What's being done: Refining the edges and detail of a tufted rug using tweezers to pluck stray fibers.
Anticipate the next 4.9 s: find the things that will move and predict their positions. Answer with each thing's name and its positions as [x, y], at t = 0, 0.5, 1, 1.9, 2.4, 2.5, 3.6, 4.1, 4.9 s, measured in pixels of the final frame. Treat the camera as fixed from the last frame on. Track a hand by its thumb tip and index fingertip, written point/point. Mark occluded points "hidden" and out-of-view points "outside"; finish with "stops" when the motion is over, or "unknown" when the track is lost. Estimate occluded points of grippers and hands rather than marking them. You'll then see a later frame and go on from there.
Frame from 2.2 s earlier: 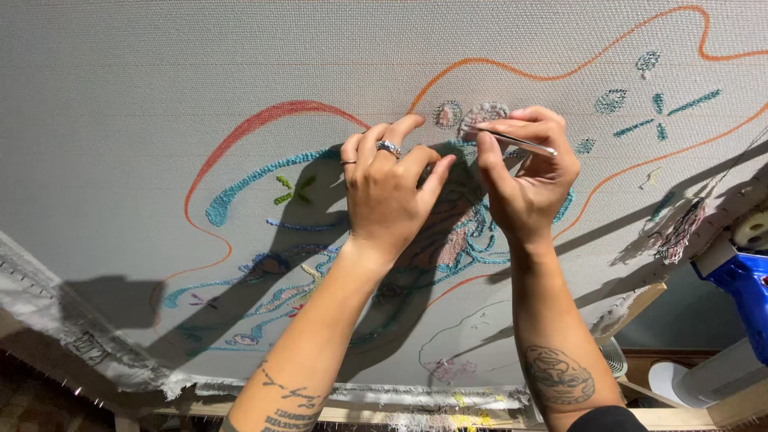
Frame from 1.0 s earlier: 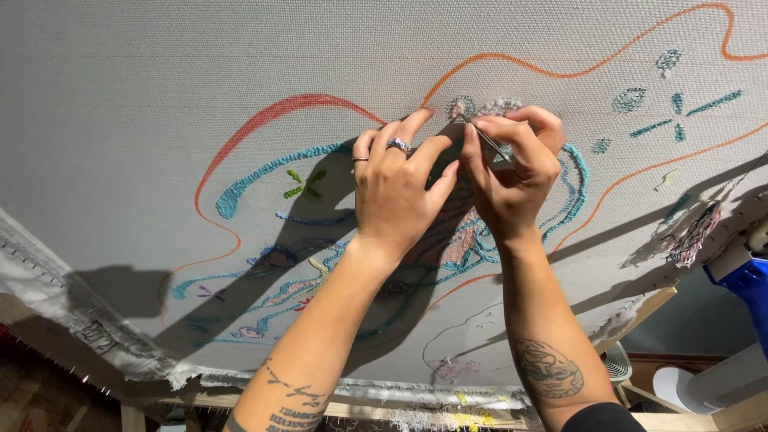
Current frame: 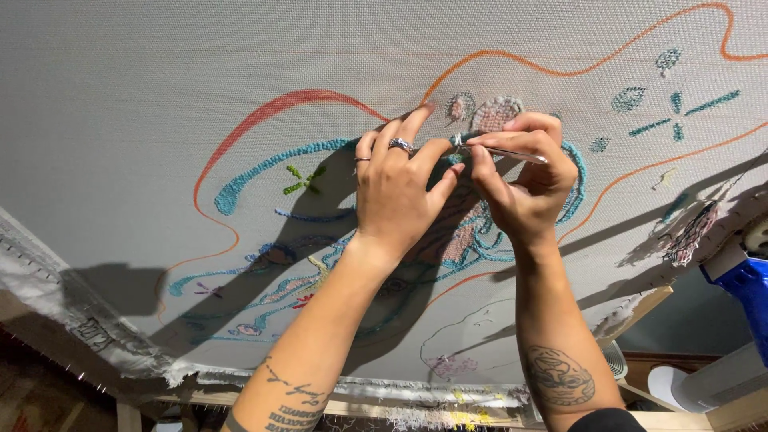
metal tweezers: [505, 152] [497, 141] [483, 137] [506, 150] [481, 152] [486, 154] [496, 163] [492, 166] [531, 244]
tuft of white yarn fibers: [458, 142] hidden hidden [461, 123] [417, 231] [412, 248] hidden hidden hidden
left hand: [457, 168]/[446, 147] [456, 169]/[445, 148] [453, 171]/[443, 148] [452, 104]/[452, 109] [440, 200]/[418, 173] [437, 218]/[417, 184] [442, 260]/[415, 207] [440, 260]/[417, 206] [437, 285]/[440, 273]
right hand: [471, 141]/[483, 145] [470, 128]/[479, 132] [464, 124]/[473, 123] [483, 137]/[493, 134] [464, 135]/[471, 137] [470, 134]/[472, 139] [477, 137]/[479, 144] [473, 141]/[481, 144] [507, 251]/[519, 244]

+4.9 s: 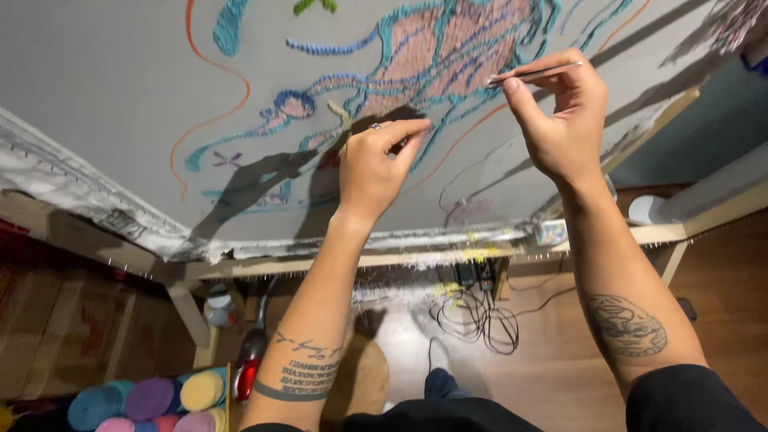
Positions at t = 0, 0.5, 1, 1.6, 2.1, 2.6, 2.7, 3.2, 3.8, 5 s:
metal tweezers: [539, 72] [488, 214] [485, 236] [505, 232] [523, 199] [601, 113] [636, 73] outside outside outside
left hand: [420, 137]/[423, 122] [440, 224]/[441, 237] [431, 245]/[415, 260] [407, 245]/[426, 221] [428, 224]/[431, 187] [476, 157]/[467, 178] [487, 137]/[472, 175] [571, 10]/outside [573, 14]/outside [572, 36]/outside
right hand: [507, 86]/[523, 73] [476, 220]/[480, 215] [475, 237]/[477, 230] [493, 234]/[494, 228] [512, 202]/[513, 196] [572, 121]/[578, 108] [590, 88]/[601, 69] outside outside outside

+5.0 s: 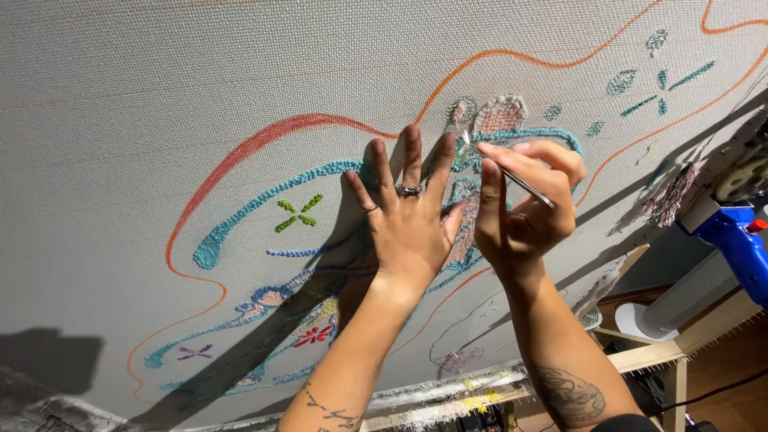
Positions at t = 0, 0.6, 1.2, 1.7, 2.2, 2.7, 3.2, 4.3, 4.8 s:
metal tweezers: [517, 179] [493, 163] [493, 163] [482, 143] [481, 149] [488, 185] [487, 178] [486, 150] [484, 152]
left hand: [463, 208]/[452, 140] [459, 212]/[452, 143] [456, 224]/[454, 144] [450, 220]/[450, 146] [441, 224]/[452, 149] [455, 233]/[452, 150] [450, 232]/[454, 150] [445, 238]/[447, 159] [443, 230]/[448, 158]
right hand: [483, 158]/[497, 151] [468, 145]/[478, 141] [469, 145]/[475, 140] [465, 123]/[470, 125] [461, 130]/[472, 129] [465, 158]/[472, 165] [462, 156]/[470, 160] [469, 135]/[476, 130] [462, 133]/[474, 132]

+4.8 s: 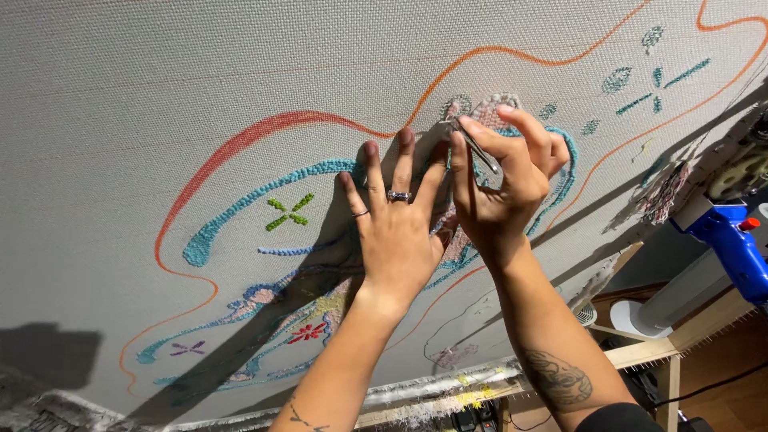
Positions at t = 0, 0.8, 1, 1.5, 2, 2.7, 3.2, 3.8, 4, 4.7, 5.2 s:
metal tweezers: [476, 148] [514, 159] [520, 157] [493, 142] [493, 151] [491, 146] [484, 152] [472, 132] [497, 145] [481, 146] [495, 145]
left hand: [437, 227]/[442, 155] [448, 103]/[445, 105] [451, 100]/[436, 102] [450, 179]/[433, 179] [445, 124]/[432, 110] [455, 178]/[436, 175] [434, 143]/[423, 135] [431, 140]/[422, 136] [433, 142]/[420, 136] [431, 143]/[421, 134] [435, 159]/[441, 154]
right hand: [455, 129]/[466, 128] [490, 145]/[503, 144] [495, 143]/[508, 142] [465, 128]/[477, 126] [463, 133]/[471, 134] [462, 128]/[477, 126] [461, 127]/[464, 128] [450, 112]/[455, 114] [472, 124]/[482, 124] [456, 124]/[464, 126] [460, 149]/[472, 141]

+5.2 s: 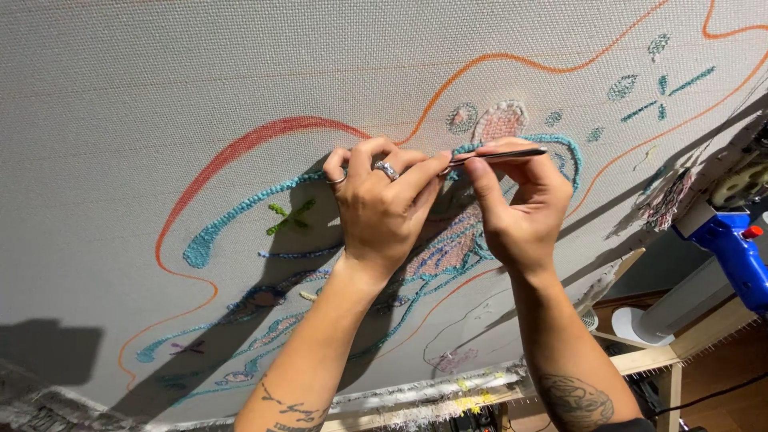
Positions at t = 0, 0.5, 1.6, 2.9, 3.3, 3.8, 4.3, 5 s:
metal tweezers: [500, 156] [488, 145] [478, 138] [479, 137] [490, 158] [513, 151] [489, 147] [495, 161]
left hand: [441, 169]/[447, 165] [455, 194]/[451, 179] [446, 177]/[436, 142] [446, 181]/[436, 148] [447, 182]/[434, 142] stops
right hand: [466, 159]/[478, 152] [466, 134]/[477, 132] [460, 123]/[467, 127] [462, 120]/[469, 126] [465, 137]/[475, 141] [486, 127]/[496, 132] [464, 125]/[474, 127] [465, 136]/[478, 140]

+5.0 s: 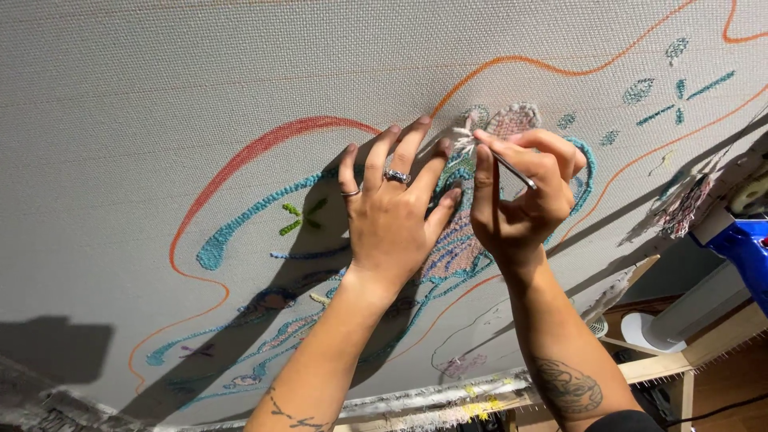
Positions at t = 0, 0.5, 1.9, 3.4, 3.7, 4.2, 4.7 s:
metal tweezers: [508, 166] [492, 140] [488, 147] [501, 182] [505, 143] [513, 145] [497, 136]
right hand: [477, 139]/[491, 144] [471, 122]/[482, 123] [471, 127]/[481, 130] [469, 157]/[485, 165] [480, 120]/[491, 126] [483, 125]/[495, 128] [472, 117]/[486, 121]

